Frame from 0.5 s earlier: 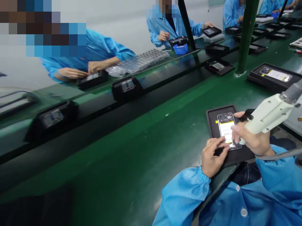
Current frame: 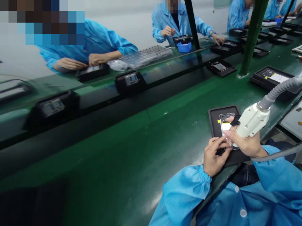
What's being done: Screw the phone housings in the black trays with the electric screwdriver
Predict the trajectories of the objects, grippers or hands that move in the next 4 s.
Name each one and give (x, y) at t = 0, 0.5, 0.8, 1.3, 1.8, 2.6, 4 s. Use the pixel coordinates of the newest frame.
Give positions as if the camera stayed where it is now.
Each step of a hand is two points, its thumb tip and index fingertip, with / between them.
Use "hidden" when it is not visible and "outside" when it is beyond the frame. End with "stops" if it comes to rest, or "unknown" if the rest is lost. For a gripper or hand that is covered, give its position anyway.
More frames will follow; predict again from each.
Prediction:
white electric screwdriver: (250, 122) (241, 117) (230, 120) (228, 123) (227, 128) (257, 123) (260, 107)
left hand: (230, 148)/(228, 137) (230, 158)/(218, 138) (229, 158)/(218, 139) (229, 159)/(218, 139) (229, 158)/(221, 137) (227, 151)/(224, 135) (236, 140)/(229, 123)
right hand: (224, 131)/(227, 132) (217, 128)/(219, 118) (211, 129)/(214, 124) (210, 133)/(213, 128) (210, 138)/(213, 137) (234, 130)/(233, 128) (263, 104)/(257, 96)

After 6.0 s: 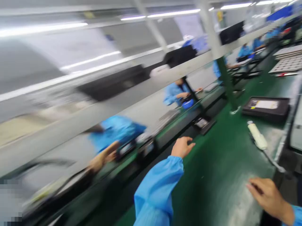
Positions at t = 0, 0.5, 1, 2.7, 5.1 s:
black foam tray with red sticker: hidden hidden (245, 160) (246, 168) (246, 168)
phone housing with white battery: hidden hidden (232, 153) (227, 169) outside
phone housing with white battery: hidden outside outside outside (238, 163)
right hand: (248, 190)/(246, 188) outside (271, 161)/(265, 160) outside outside

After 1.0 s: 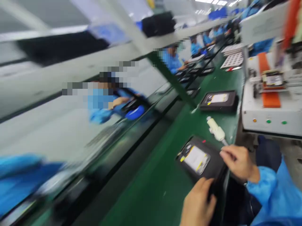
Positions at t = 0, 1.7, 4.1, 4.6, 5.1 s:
black foam tray with red sticker: (202, 164) (206, 170) stops
phone housing with white battery: (194, 158) (194, 176) (273, 85) hidden hidden
phone housing with white battery: (273, 79) (271, 88) (200, 168) stops
left hand: (210, 198)/(217, 182) (192, 181)/(190, 174) unknown
right hand: (222, 157)/(219, 157) (272, 88)/(275, 95) (278, 101)/(280, 104) unknown

